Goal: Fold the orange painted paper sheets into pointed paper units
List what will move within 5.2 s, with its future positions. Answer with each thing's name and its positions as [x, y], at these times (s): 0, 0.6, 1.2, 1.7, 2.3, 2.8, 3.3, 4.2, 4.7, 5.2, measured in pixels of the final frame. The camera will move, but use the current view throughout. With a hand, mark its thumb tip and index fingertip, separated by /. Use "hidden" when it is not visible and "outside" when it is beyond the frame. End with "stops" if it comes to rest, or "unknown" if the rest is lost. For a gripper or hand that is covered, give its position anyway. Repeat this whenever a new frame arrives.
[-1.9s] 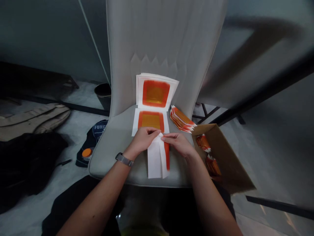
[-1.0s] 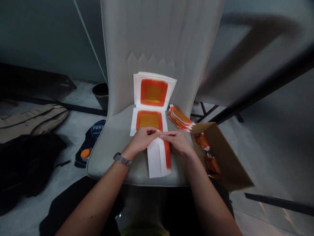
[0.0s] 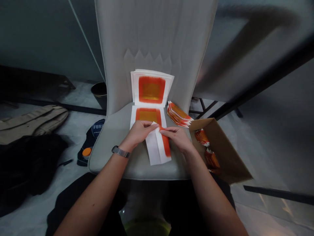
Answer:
folded orange and white paper sheet: [158, 145] [163, 150] [159, 152] [160, 156] stops
left hand: [159, 125]/[158, 129] [161, 134]/[160, 131] [149, 145]/[150, 138] [159, 172]/[158, 152] [160, 160]/[161, 159] [165, 166]/[166, 155] [171, 177]/[169, 155] [168, 173]/[168, 153] stops
right hand: [160, 132]/[160, 131] [173, 150]/[174, 149] [171, 149]/[174, 149] [170, 147]/[171, 147] [173, 154]/[168, 149] [174, 153]/[172, 150] [173, 153]/[171, 152] [174, 159]/[167, 156] [174, 155]/[170, 153] [173, 155]/[169, 153]

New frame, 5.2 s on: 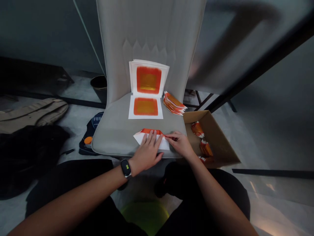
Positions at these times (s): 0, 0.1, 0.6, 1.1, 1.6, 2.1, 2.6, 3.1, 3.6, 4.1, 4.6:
folded orange and white paper sheet: [158, 138] [157, 138] [157, 138] [157, 138] [157, 138] [158, 137] [158, 137] [157, 137] [160, 142] [151, 135] [152, 128]
left hand: [162, 153]/[162, 136] [162, 153]/[162, 136] [162, 153]/[163, 137] [162, 153]/[164, 137] [162, 153]/[161, 138] [162, 153]/[161, 138] [162, 153]/[161, 140] [161, 151]/[160, 139] [162, 137]/[163, 132] [161, 127]/[160, 125] [154, 112]/[156, 115]
right hand: [166, 137]/[164, 137] [167, 138]/[164, 136] [166, 138]/[164, 136] [166, 138]/[164, 136] [166, 140]/[163, 137] [165, 145]/[164, 138] [160, 145]/[160, 132] [166, 142]/[165, 139] [167, 141]/[166, 140] [163, 128]/[163, 129] [159, 113]/[159, 113]

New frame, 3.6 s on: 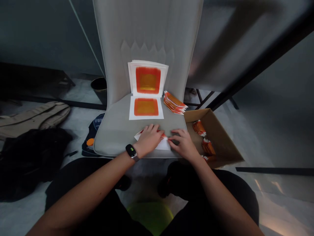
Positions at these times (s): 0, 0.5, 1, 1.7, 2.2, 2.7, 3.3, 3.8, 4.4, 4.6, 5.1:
folded orange and white paper sheet: [161, 142] [152, 135] [153, 128] [154, 126] [152, 128] [152, 128] [151, 128] [150, 131] [147, 132] stops
left hand: [163, 137]/[164, 132] [162, 128]/[161, 126] [154, 113]/[156, 116] [153, 114]/[153, 115] [152, 115]/[153, 113] [152, 115]/[153, 114] [152, 114]/[151, 110] [153, 114]/[153, 113] [153, 114]/[153, 115] [155, 115]/[155, 116] [156, 115]/[156, 117]
right hand: [169, 141]/[167, 140] [164, 128]/[164, 129] [160, 113]/[160, 113] [158, 107]/[156, 110] [157, 110]/[156, 112] [156, 111]/[157, 110] [154, 114]/[157, 113] [153, 118]/[156, 115] [152, 117]/[153, 118] [152, 118]/[153, 119] [151, 119]/[153, 121]

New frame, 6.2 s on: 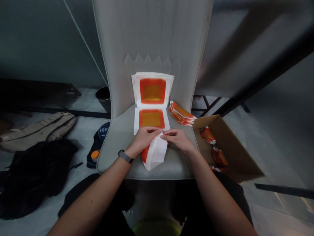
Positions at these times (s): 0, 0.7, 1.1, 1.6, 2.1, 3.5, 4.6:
folded orange and white paper sheet: [155, 151] [156, 151] [158, 149] [160, 131] [161, 132] [158, 140] [158, 138]
left hand: [162, 130]/[163, 130] [162, 129]/[162, 130] [158, 126]/[156, 127] [147, 125]/[142, 127] [150, 130]/[150, 131] [149, 145]/[149, 142] [150, 143]/[148, 141]
right hand: [161, 137]/[161, 136] [160, 137]/[161, 138] [164, 134]/[164, 137] [170, 132]/[170, 131] [169, 131]/[176, 127] [169, 143]/[168, 140] [169, 145]/[165, 143]

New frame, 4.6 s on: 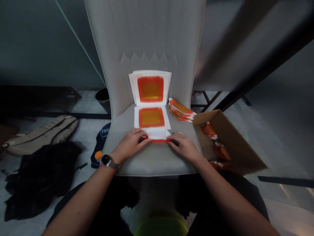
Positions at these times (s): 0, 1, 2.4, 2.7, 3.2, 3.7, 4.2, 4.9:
folded orange and white paper sheet: [158, 136] [157, 135] [162, 136] [163, 138] [162, 139] [163, 139] [161, 139] [161, 137]
left hand: [150, 141]/[148, 138] [150, 145]/[153, 136] [160, 139]/[162, 138] [152, 139]/[153, 138] [163, 141]/[164, 139] [150, 138]/[150, 139] [154, 133]/[152, 126] [150, 132]/[148, 128]
right hand: [169, 142]/[165, 140] [162, 148]/[160, 136] [167, 138]/[164, 138] [176, 139]/[174, 140] [164, 141]/[162, 142] [177, 139]/[175, 140] [169, 140]/[168, 139] [172, 139]/[172, 130]

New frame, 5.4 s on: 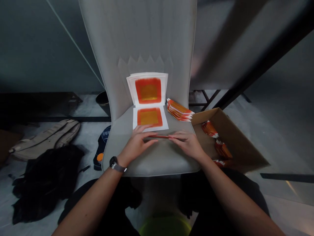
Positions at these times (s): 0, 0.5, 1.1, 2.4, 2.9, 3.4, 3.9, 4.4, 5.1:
folded orange and white paper sheet: [160, 136] [162, 141] [160, 142] [165, 143] [165, 152] [156, 124] [172, 109] [181, 106] [180, 107]
left hand: [157, 139]/[157, 133] [161, 142]/[162, 142] [148, 143]/[149, 143] [159, 128]/[160, 130] [171, 139]/[173, 150] [156, 120]/[155, 121] [151, 118]/[147, 117] [143, 123]/[141, 124] [146, 131]/[140, 121]
right hand: [170, 139]/[167, 138] [166, 143]/[164, 143] [171, 144]/[171, 144] [181, 138]/[178, 130] [178, 144]/[173, 138] [166, 138]/[165, 134] [182, 117]/[183, 121] [192, 107]/[193, 113] [177, 116]/[181, 122]

